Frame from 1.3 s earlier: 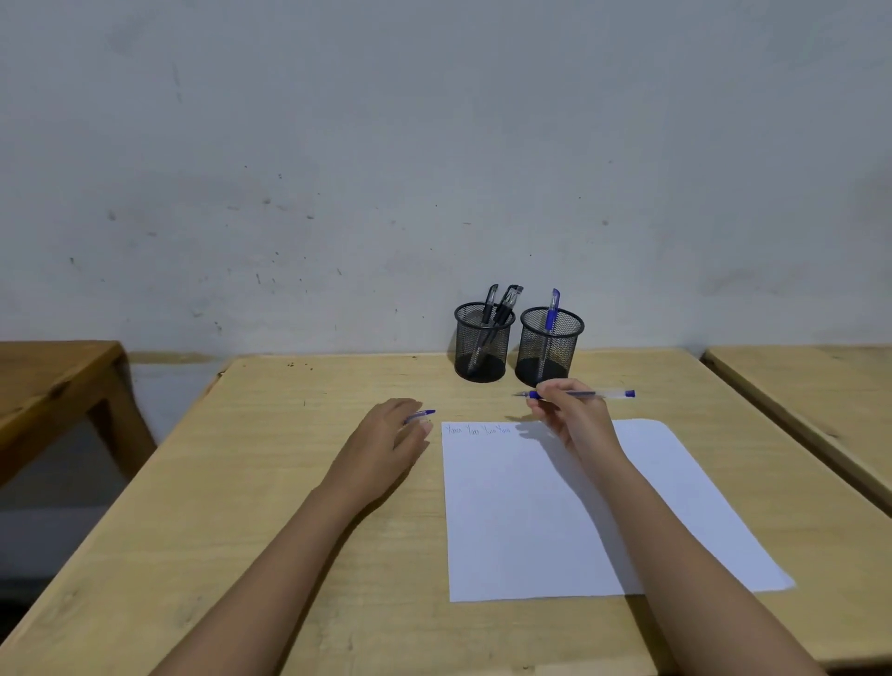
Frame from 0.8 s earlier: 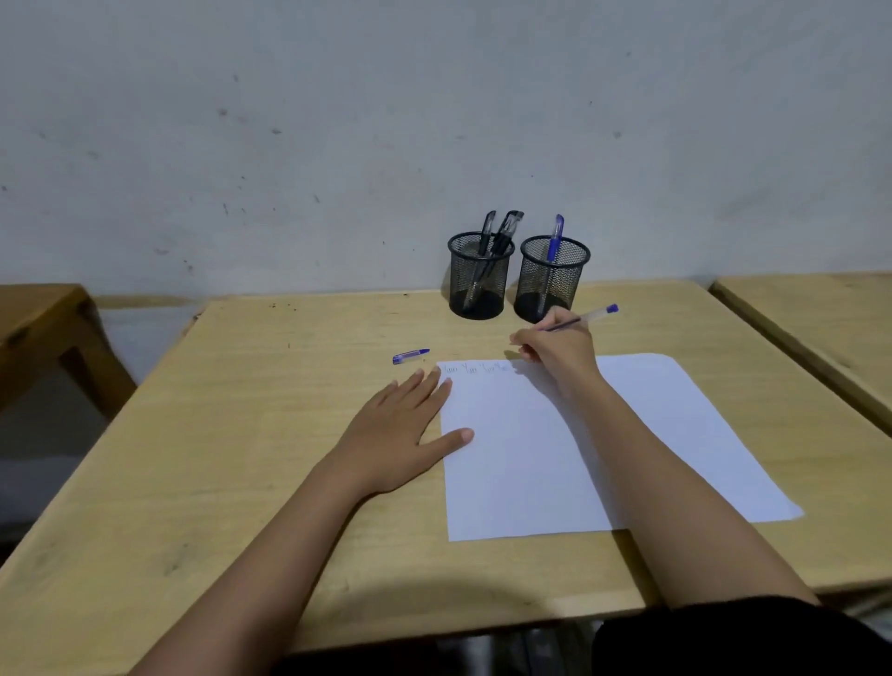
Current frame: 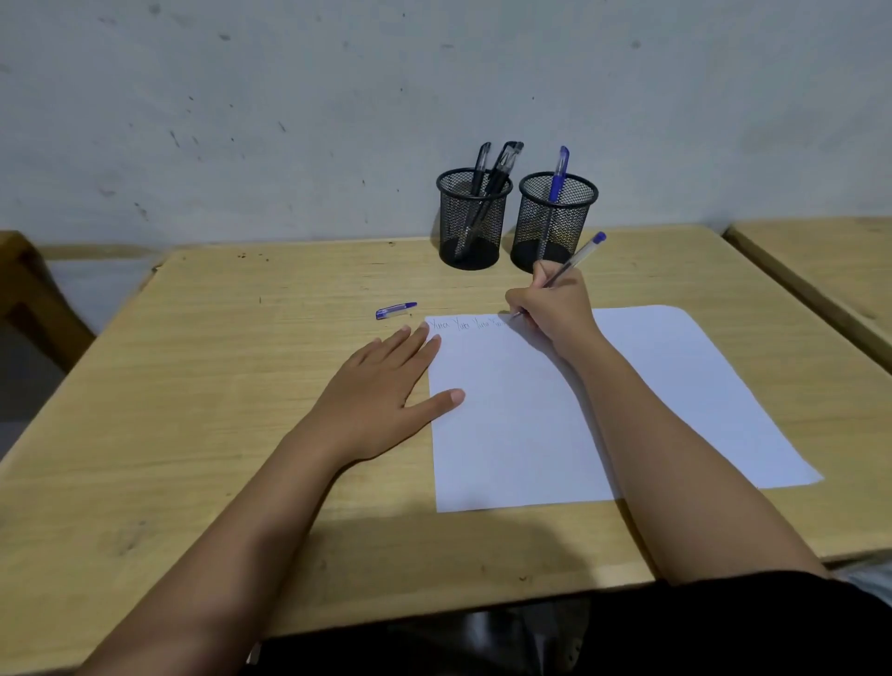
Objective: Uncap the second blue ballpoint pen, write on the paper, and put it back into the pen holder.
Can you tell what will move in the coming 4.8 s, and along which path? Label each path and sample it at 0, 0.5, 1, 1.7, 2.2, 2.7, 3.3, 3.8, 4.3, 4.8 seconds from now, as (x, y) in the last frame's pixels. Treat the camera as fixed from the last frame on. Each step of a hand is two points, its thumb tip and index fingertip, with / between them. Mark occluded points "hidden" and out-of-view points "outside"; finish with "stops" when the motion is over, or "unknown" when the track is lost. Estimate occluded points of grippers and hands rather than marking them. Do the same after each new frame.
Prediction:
blue ballpoint pen: (560, 273) (560, 272) (560, 271) (560, 266) (569, 276) (563, 269) (569, 269) (563, 263) (562, 249) (551, 274)
blue and clear pen cap: (396, 309) (396, 309) (396, 309) (396, 309) (396, 309) (398, 307) (462, 280) (475, 278) (478, 263) (524, 195)
left hand: (457, 393)/(440, 329) (455, 393)/(439, 329) (456, 392)/(440, 329) (455, 390)/(439, 327) (454, 384)/(440, 329) (397, 310)/(395, 307) (463, 295)/(466, 274) (478, 293)/(482, 270) (482, 279)/(484, 259) (519, 190)/(528, 173)
right hand: (515, 307)/(545, 293) (514, 310)/(545, 295) (517, 310)/(548, 293) (519, 308)/(549, 288) (516, 271)/(526, 270) (505, 269)/(509, 270) (495, 271)/(505, 270) (501, 269)/(540, 267) (551, 246)/(563, 245) (548, 300)/(548, 281)

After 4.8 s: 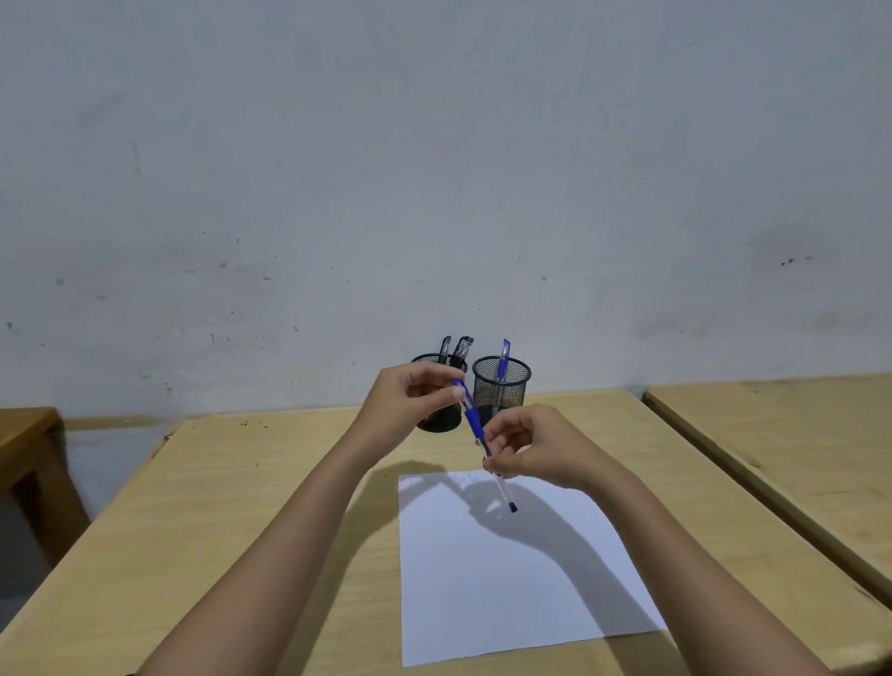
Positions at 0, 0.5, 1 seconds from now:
blue ballpoint pen: (486, 447) (578, 342) (523, 373)
blue and clear pen cap: (463, 393) (613, 323) (544, 349)
left hand: (459, 389)/(465, 378) (505, 412)/(480, 376) (501, 403)/(475, 370)
right hand: (487, 466)/(484, 453) (560, 349)/(568, 341) (517, 366)/(518, 365)

